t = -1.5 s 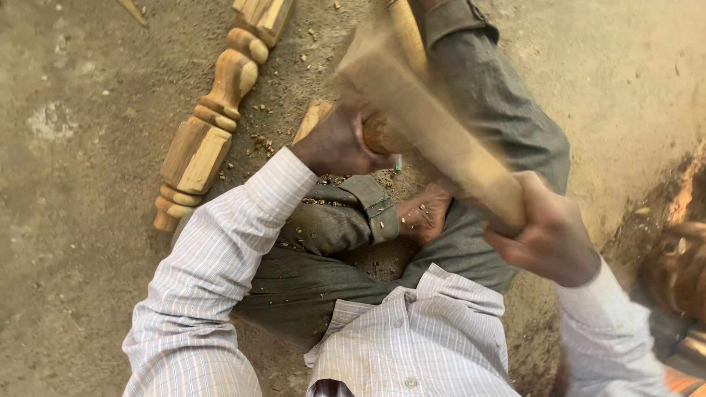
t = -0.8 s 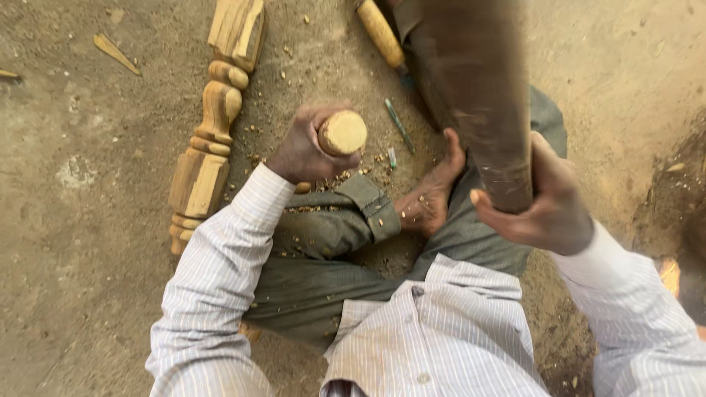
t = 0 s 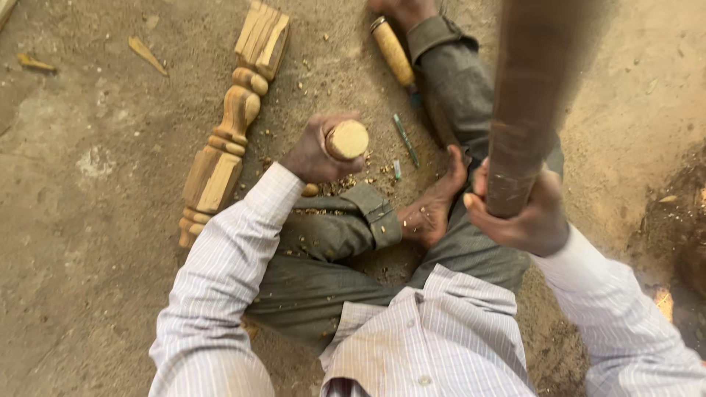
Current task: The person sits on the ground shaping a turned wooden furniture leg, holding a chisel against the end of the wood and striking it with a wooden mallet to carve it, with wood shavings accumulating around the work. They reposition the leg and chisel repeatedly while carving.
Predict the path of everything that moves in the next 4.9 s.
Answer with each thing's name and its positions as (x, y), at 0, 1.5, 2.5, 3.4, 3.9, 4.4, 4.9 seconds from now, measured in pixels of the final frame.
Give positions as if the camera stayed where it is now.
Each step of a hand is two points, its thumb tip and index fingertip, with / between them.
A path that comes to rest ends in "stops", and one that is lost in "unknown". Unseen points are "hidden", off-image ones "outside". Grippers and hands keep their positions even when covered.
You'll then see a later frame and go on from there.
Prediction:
wooden block mallet: (529, 94) (390, 163) (451, 176) (462, 166) (525, 113) (473, 131) (620, 57)
wide chisel with brown handle: (340, 143) (353, 126) (347, 126) (374, 145) (371, 147) (364, 147) (363, 151)
left hand: (365, 163)/(360, 134) (374, 155)/(369, 123) (380, 145)/(376, 119) (393, 162)/(387, 140) (384, 164)/(380, 143) (381, 167)/(383, 131) (382, 171)/(380, 144)
right hand: (470, 200)/(486, 162) (470, 200)/(473, 174) (452, 252)/(465, 234) (457, 255)/(467, 231) (474, 224)/(490, 190) (474, 202)/(488, 180) (510, 205)/(527, 171)

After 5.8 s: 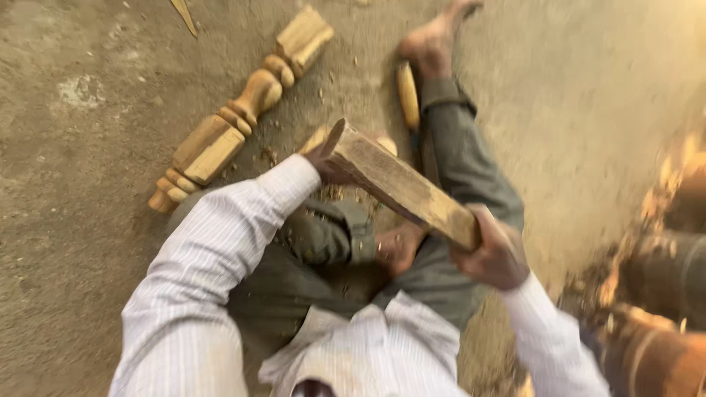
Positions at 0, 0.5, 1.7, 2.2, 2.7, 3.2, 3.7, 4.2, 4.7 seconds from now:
wooden block mallet: (406, 187) (443, 157) (411, 197) (406, 201) (408, 204) (416, 195) (405, 154) (433, 151) (439, 195)
wide chisel with brown handle: (381, 147) (363, 155) (335, 99) (343, 125) (361, 134) (355, 140) (347, 145) (351, 141) (349, 108)
left hand: (379, 182)/(397, 137) (373, 185)/(386, 155) (360, 121)/(347, 83) (379, 134)/(367, 114) (389, 147)/(383, 131) (382, 152)/(377, 135) (376, 160)/(372, 130) (372, 156)/(374, 123) (382, 117)/(376, 104)
right hand: (459, 240)/(466, 215) (459, 245)/(473, 213) (400, 264)/(413, 251) (399, 268)/(410, 252) (398, 267)/(410, 250) (406, 265)/(418, 246) (461, 227)/(473, 192) (450, 236)/(467, 204) (435, 267)/(453, 247)

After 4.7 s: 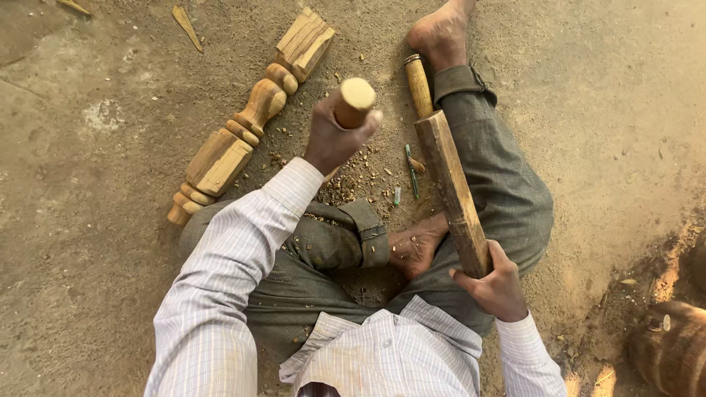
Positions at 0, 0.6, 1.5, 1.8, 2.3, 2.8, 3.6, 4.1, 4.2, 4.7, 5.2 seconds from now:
wooden block mallet: (456, 196) (549, 148) (463, 128) (382, 163) (430, 161) (427, 185) (403, 197) (420, 195) stops
wide chisel with brown handle: (349, 115) (359, 149) (346, 148) (344, 146) (340, 143) (268, 96) (173, 128) (162, 147) stops
turned wooden leg with mortise slot: (330, 174) (330, 174) (330, 174) (330, 174) (330, 174) (330, 174) (330, 174) (362, 175) (373, 180) (377, 167) (384, 179)
left hand: (385, 121)/(377, 107) (385, 157)/(377, 134) (378, 151)/(367, 139) (373, 162)/(368, 138) (370, 152)/(360, 132) (310, 81)/(282, 73) (214, 141)/(195, 143) (292, 242)/(271, 233) (297, 247)/(274, 238) (308, 223)/(282, 214) (311, 221)/(284, 210)
right hand: (453, 273)/(472, 251) (483, 259)/(502, 228) (471, 244)/(493, 208) (454, 226)/(470, 192) (465, 239)/(482, 207) (428, 255)/(452, 232) (406, 251)/(429, 223) (415, 235)/(417, 223) stops

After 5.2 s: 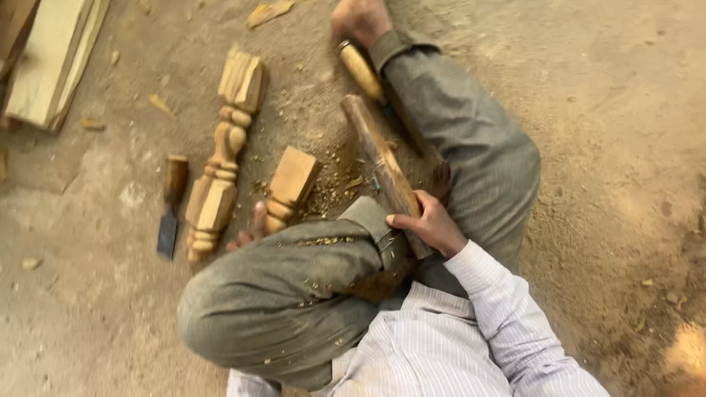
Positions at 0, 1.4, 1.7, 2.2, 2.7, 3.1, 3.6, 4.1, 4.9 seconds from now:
wooden block mallet: (387, 175) (382, 181) (380, 179) (380, 179) (381, 180) (379, 180) (381, 182) (370, 183) (366, 180)
turned wooden leg with mortise slot: (292, 179) (256, 180) (252, 183) (258, 180) (265, 179) (280, 182) (266, 175) (285, 183) (267, 177)
left hand: (286, 231)/(265, 229) (263, 226)/(240, 223) (261, 231)/(237, 226) (264, 233)/(244, 228) (251, 227)/(235, 222) (247, 216)/(235, 213) (240, 218)/(232, 215) (242, 222)/(240, 219) (216, 283)/(202, 270)
right hand: (390, 218)/(400, 198) (387, 219)/(399, 198) (386, 219)/(398, 199) (386, 221)/(400, 201) (386, 221)/(400, 203) (386, 221)/(400, 203) (386, 223)/(402, 204) (375, 225)/(399, 199) (387, 115)/(397, 104)

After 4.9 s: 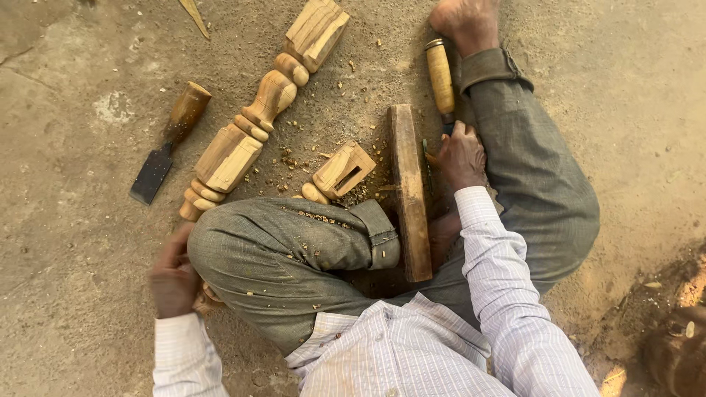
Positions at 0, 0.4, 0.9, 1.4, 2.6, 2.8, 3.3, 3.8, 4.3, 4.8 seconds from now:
wooden block mallet: (409, 193) (409, 193) (409, 193) (409, 193) (435, 196) (487, 160) (446, 145) (439, 164) (482, 156) (534, 154)
narrow chisel with metal-ringed handle: (448, 119) (445, 117) (428, 155) (314, 145) (367, 193) (359, 186) (361, 182) (369, 175) (369, 174) (370, 182)
left hand: (207, 248)/(194, 230) (257, 295)/(238, 268) (194, 253)/(163, 233) (355, 137)/(339, 118) (393, 218)/(392, 192) (392, 210)/(389, 186) (390, 206)/(394, 176) (394, 196)/(396, 171) (398, 189)/(390, 150) (398, 198)/(407, 170)
right hand: (443, 133)/(456, 126) (442, 130)/(450, 129) (426, 172)/(422, 172) (394, 211)/(421, 177) (435, 252)/(429, 238) (475, 265)/(476, 228) (521, 263)/(533, 208) (520, 257)/(539, 224) (514, 264)/(533, 228) (496, 270)/(517, 252)

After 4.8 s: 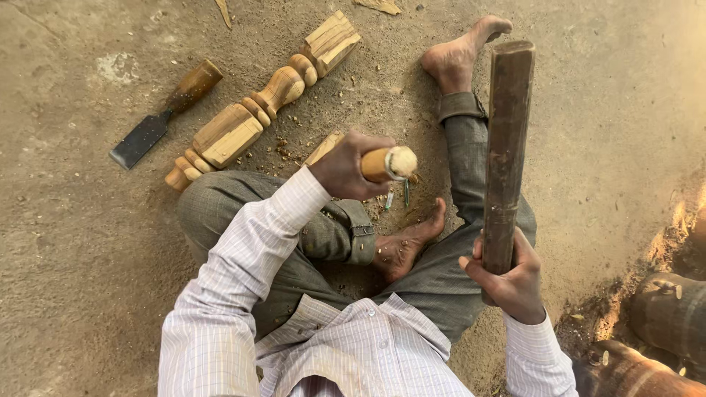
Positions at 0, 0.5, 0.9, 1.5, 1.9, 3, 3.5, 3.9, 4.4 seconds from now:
wooden block mallet: (504, 165) (430, 170) (432, 171) (467, 208) (475, 205) (471, 204) (469, 207) (463, 202) (460, 204)
narrow chisel with metal-ringed handle: (372, 167) (378, 164) (372, 159) (335, 155) (381, 133) (401, 102) (399, 92) (385, 74) (398, 122)
left hand: (393, 185)/(405, 160) (393, 186)/(407, 162) (384, 187)/(398, 163) (373, 160)/(365, 144) (410, 141)/(409, 116) (411, 111)/(406, 85) (404, 107)/(395, 90) (412, 80)/(407, 51) (418, 130)/(417, 110)
right hand: (467, 264)/(486, 248) (496, 236)/(506, 213) (503, 232)/(511, 215) (441, 276)/(455, 264) (443, 275)/(455, 262) (443, 277)/(455, 260) (441, 278)/(453, 265) stops

